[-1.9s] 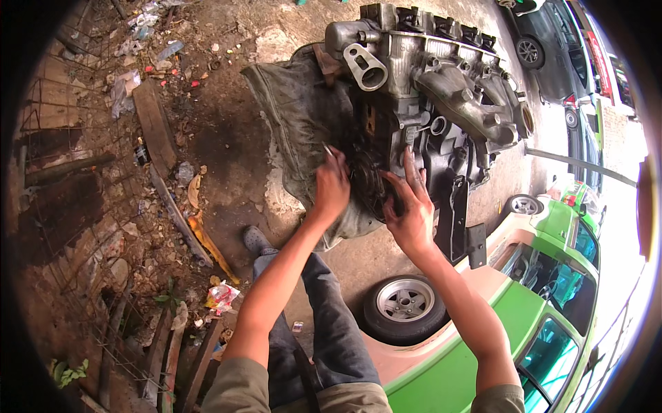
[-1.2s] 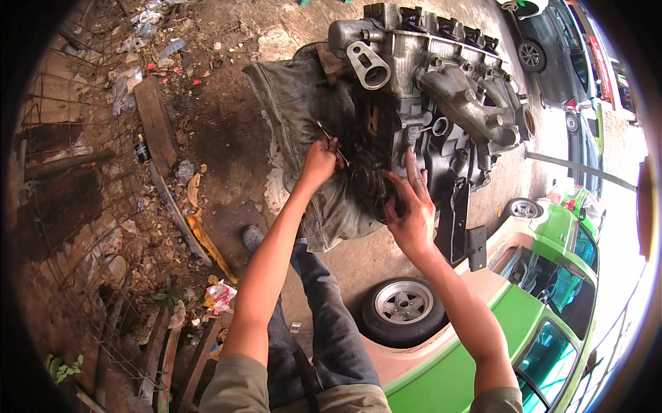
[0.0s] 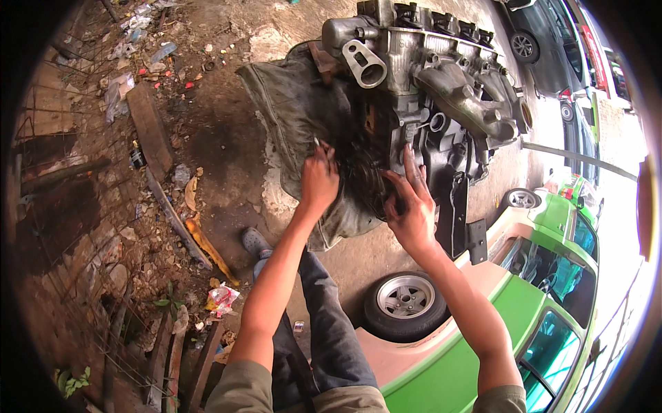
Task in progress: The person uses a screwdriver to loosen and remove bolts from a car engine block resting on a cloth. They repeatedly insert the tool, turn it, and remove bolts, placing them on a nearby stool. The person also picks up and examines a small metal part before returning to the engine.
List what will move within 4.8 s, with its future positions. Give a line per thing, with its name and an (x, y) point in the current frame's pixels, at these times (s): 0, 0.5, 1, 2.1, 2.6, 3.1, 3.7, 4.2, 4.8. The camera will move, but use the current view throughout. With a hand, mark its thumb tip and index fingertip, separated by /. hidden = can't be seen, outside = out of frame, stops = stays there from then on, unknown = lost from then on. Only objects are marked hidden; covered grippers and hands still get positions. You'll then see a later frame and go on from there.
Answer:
slim metal wrench: (320, 147) (333, 133) (324, 144) (327, 136) (321, 136) (323, 142) (326, 150) (325, 138) (327, 136)
left hand: (332, 160)/(330, 151) (337, 135)/(339, 146) (337, 157)/(335, 148) (331, 141)/(336, 150) (329, 138)/(336, 148) (353, 175)/(351, 168) (330, 141)/(331, 150) (327, 136)/(335, 150) (339, 142)/(337, 149)

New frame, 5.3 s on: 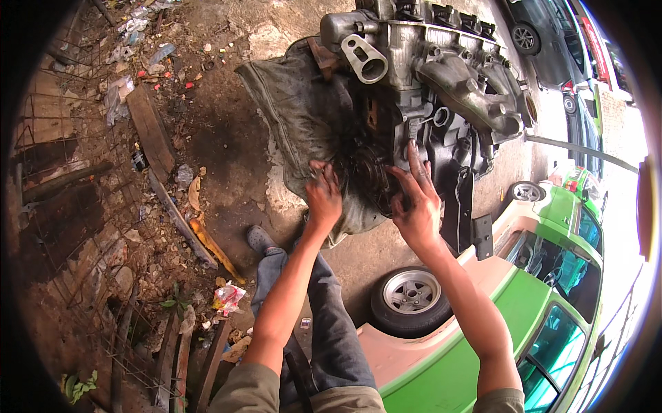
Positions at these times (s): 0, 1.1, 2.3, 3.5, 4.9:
left hand: (332, 170)/(332, 172) (333, 135)/(334, 140) (334, 143)/(335, 151) (334, 132)/(333, 138) (361, 146)/(355, 137)
right hand: (402, 199)/(392, 169) (406, 200)/(392, 169) (402, 197)/(395, 167) (411, 183)/(403, 166) (411, 186)/(405, 170)

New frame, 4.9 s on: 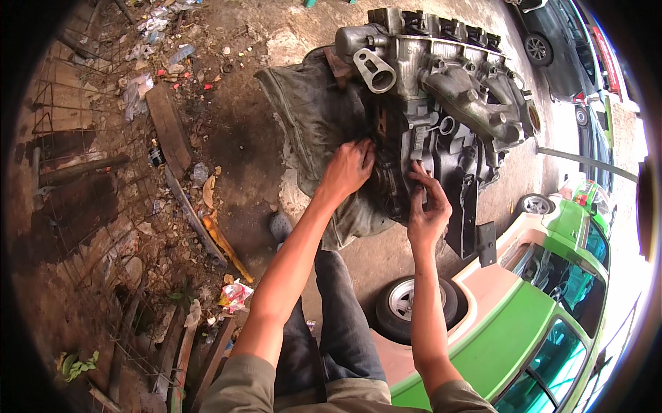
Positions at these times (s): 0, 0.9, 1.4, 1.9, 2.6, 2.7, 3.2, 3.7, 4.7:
slim metal wrench: hidden hidden (341, 177) (344, 167) (355, 153) hidden hidden hidden hidden
left hand: (372, 152)/(367, 143) (340, 193)/(341, 161) (340, 186)/(334, 177) (324, 145)/(331, 152) (344, 120)/(345, 124) (344, 121)/(346, 124) (355, 122)/(356, 126) (353, 121)/(352, 128) (355, 147)/(363, 153)

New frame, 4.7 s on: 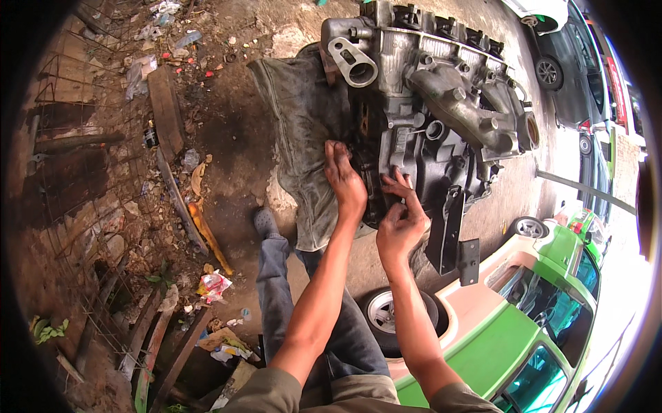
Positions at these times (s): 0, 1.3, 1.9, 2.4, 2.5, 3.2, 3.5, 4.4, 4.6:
slim metal wrench: hidden (326, 167) (338, 159) (336, 149) (335, 147) (332, 132) (334, 136) (332, 126) hidden
left hand: (337, 145)/(345, 152) (317, 145)/(304, 133) (331, 121)/(332, 117) (324, 114)/(328, 110) (326, 111)/(331, 107) (318, 114)/(321, 118) (320, 111)/(328, 113) (324, 106)/(330, 111) (327, 104)/(338, 104)

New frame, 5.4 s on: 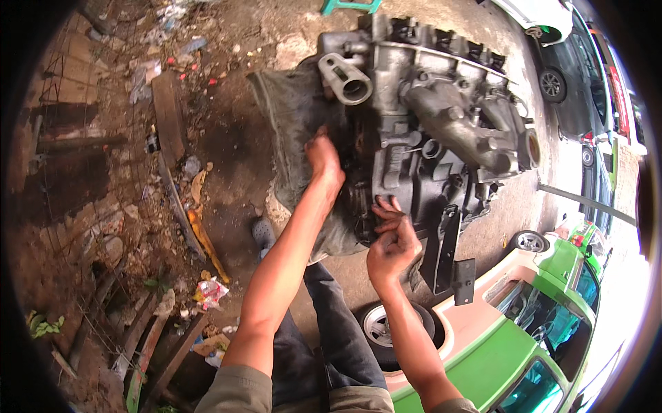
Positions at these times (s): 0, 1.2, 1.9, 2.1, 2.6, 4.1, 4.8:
slim metal wrench: hidden (336, 282) (450, 310) (469, 309) (505, 252) (510, 53) outside
car engine block: (427, 137) (432, 155) stops
left hand: (322, 128)/(330, 124) (330, 247)/(337, 246) (450, 307)/(447, 302) (464, 312)/(461, 305) (503, 255)/(495, 254) (510, 53)/(512, 62) outside
right hand: (391, 230)/(382, 232) (364, 298)/(371, 280) (455, 316)/(453, 309) (482, 311)/(479, 306) (517, 256)/(513, 253) (528, 60)/(524, 59) outside

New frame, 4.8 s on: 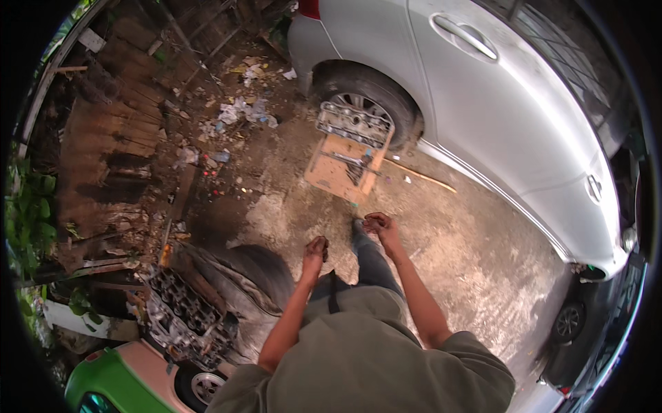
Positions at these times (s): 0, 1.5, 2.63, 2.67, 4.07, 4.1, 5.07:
slim metal wrench: (324, 246) (313, 168) (252, 383) (250, 385) (161, 379) (161, 377) (136, 303)
small metal bolt: hidden (345, 164) (250, 374) (249, 375) (167, 375) (167, 373) hidden
left hand: (323, 238)/(327, 247) (315, 172)/(318, 180) (255, 378)/(255, 375) (253, 381)/(253, 378) (164, 381)/(167, 379) (163, 379)/(166, 377) (137, 306)/(139, 308)
right hand: (369, 221)/(366, 218) (343, 167)/(343, 160) (252, 375)/(249, 371) (250, 378)/(247, 374) (168, 377)/(169, 376) (167, 375)/(168, 374) (173, 307)/(167, 295)

